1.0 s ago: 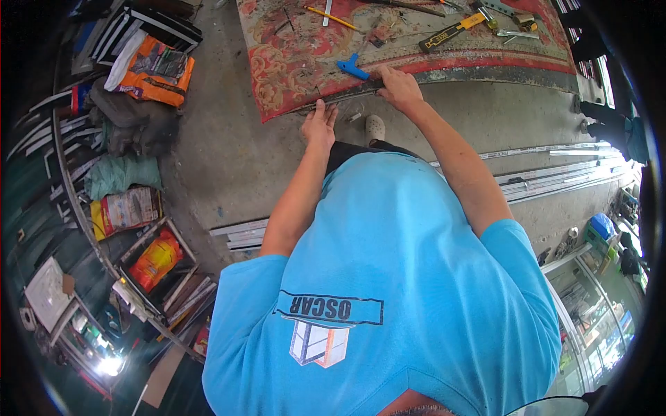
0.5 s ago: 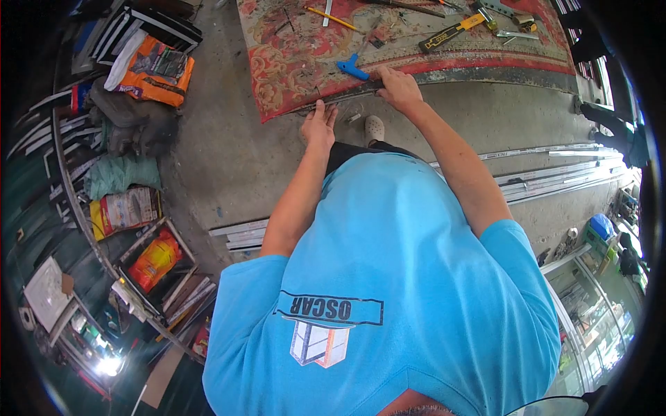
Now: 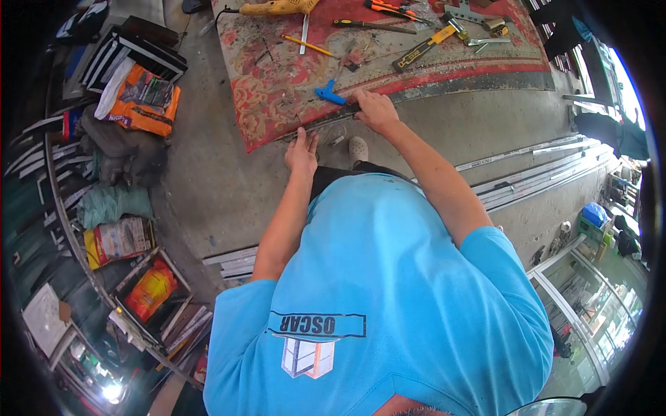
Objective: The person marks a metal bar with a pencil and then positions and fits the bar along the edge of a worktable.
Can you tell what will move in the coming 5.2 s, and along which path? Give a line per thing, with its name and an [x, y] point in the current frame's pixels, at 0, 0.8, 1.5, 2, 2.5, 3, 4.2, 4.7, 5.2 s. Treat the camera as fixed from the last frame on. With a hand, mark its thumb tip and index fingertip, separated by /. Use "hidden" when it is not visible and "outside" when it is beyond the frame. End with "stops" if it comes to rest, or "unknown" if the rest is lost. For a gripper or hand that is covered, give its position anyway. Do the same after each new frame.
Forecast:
narrow shiny metal bar: [321, 124] [319, 132] [343, 150] [320, 158] [317, 160] [311, 175] [297, 174] [286, 182] [242, 193]
left hand: [301, 129]/[302, 133] [297, 134]/[300, 136] [287, 146]/[302, 130] [274, 153]/[291, 142] [270, 157]/[286, 151] [270, 162]/[287, 155] [256, 160]/[272, 153] [248, 168]/[264, 162] [211, 189]/[224, 182]
right hand: [360, 115]/[360, 98] [359, 115]/[359, 98] [361, 116]/[361, 98] [360, 115]/[361, 97] [357, 115]/[360, 98] [357, 116]/[358, 97] [357, 115]/[359, 99] [356, 115]/[357, 96] [237, 153]/[233, 144]

